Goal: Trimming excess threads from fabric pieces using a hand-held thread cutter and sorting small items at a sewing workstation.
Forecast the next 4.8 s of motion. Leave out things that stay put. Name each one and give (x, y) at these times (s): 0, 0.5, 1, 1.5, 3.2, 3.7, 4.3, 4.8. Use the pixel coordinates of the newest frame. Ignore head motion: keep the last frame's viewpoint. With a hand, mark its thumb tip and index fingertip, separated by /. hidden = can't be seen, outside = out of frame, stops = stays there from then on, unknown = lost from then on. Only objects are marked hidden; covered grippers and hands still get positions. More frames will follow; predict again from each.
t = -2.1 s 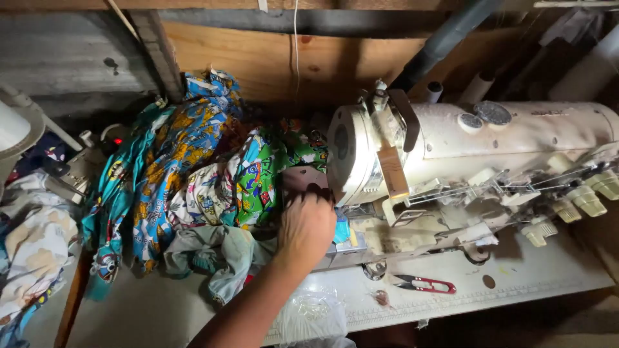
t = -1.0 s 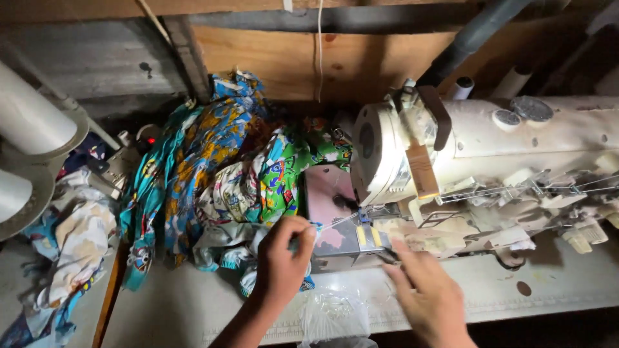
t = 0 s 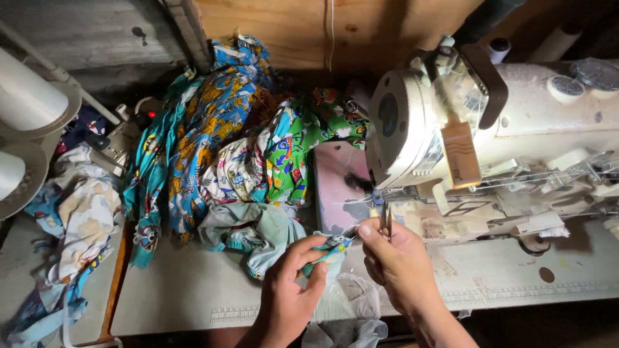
red-handled thread snips: (385, 220) (377, 265) (361, 263) (432, 267) (461, 266) stops
pale grey-teal garment: (259, 237) (257, 238) (257, 238) (268, 247) hidden hidden hidden hidden
blue and orange Garfield-print garment: (208, 130) (208, 130) (208, 130) (208, 130) (229, 89) (114, 68) outside outside
left hand: (325, 264)/(323, 239) (333, 263)/(325, 262) (342, 274)/(339, 273) (328, 335)/(325, 343) (227, 81)/(221, 81) outside unknown
right hand: (358, 231)/(357, 237) (364, 272)/(370, 251) (357, 271)/(363, 258) (425, 275)/(434, 259) unknown

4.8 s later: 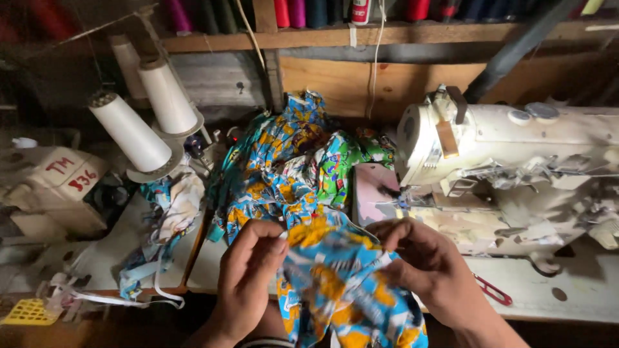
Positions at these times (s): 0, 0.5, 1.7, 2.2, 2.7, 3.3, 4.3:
blue and orange Garfield-print garment: (343, 285) (397, 324) (448, 321) (403, 280) (350, 246) (373, 241) (369, 214)
left hand: (277, 243)/(283, 242) (388, 268)/(380, 255) (418, 246)/(426, 245) (382, 252)/(385, 224) (352, 193)/(352, 200) (386, 201)/(380, 204) (373, 191)/(356, 173)
right hand: (379, 263)/(385, 254) (429, 303)/(408, 247) (446, 266)/(428, 254) (482, 280)/(479, 240) (424, 266)/(410, 260) (411, 260)/(399, 270) (410, 239)/(394, 236)

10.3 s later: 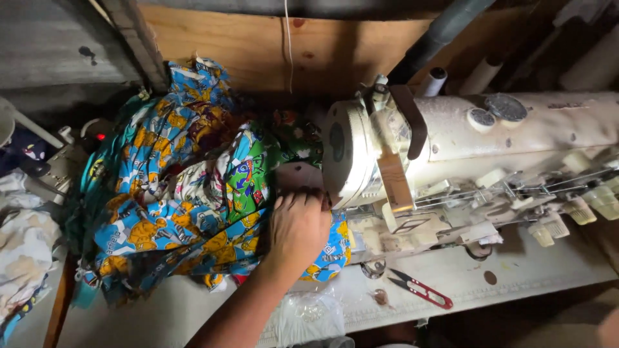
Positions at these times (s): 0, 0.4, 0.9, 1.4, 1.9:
red-handled thread snips: (422, 289) (413, 286) (407, 277) (318, 232) (311, 236)
blue and orange Garfield-print garment: (256, 242) (227, 213) (195, 252) (202, 250) (201, 251)
left hand: (323, 208)/(319, 204) (300, 171)/(292, 176) (297, 238)/(276, 232) (291, 241)/(283, 253) (285, 244)/(277, 256)

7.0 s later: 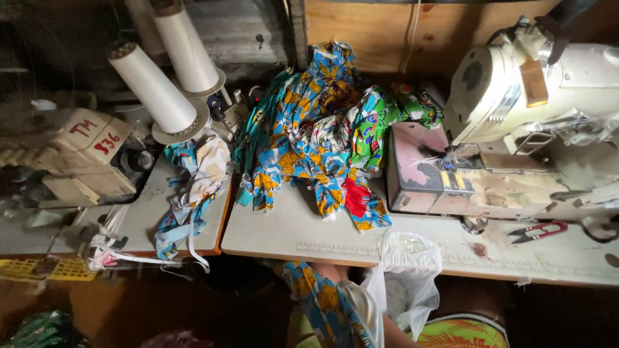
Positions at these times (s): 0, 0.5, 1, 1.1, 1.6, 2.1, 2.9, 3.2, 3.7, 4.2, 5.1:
red-handled thread snips: (538, 232) (538, 232) (538, 232) (538, 232) (538, 232) (538, 232) (414, 285) (460, 266) (541, 233) stops
blue and orange Garfield-print garment: hidden hidden (315, 249) (328, 220) (341, 195) (349, 191) (343, 204) (335, 204) (352, 187) (347, 202) (343, 208)

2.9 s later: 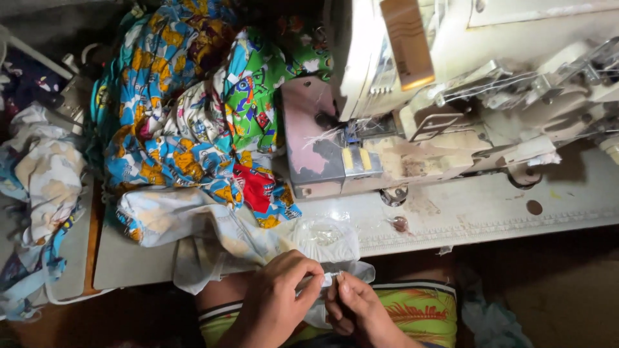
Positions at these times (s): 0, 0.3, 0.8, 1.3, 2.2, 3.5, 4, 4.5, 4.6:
red-handled thread snips: (337, 286) (384, 257) (469, 205) stops
blue and orange Garfield-print garment: (221, 230) (212, 230) (203, 232) (218, 233) (211, 248) (201, 257) (201, 251) (220, 240) (221, 237)
left hand: (318, 268)/(314, 279) (315, 272)/(313, 280) (343, 264)/(349, 264) (352, 283)/(318, 283) (291, 309)/(284, 299) (261, 330)/(260, 323) (264, 303)/(270, 296) (287, 297)/(287, 288) (290, 296)/(287, 288)
right hand: (340, 282)/(333, 298) (351, 278)/(344, 289) (411, 268)/(407, 234) (346, 275)/(349, 272) (328, 325)/(323, 302) (313, 323)/(308, 294) (328, 307)/(323, 278) (319, 298)/(317, 301) (325, 294)/(323, 297)

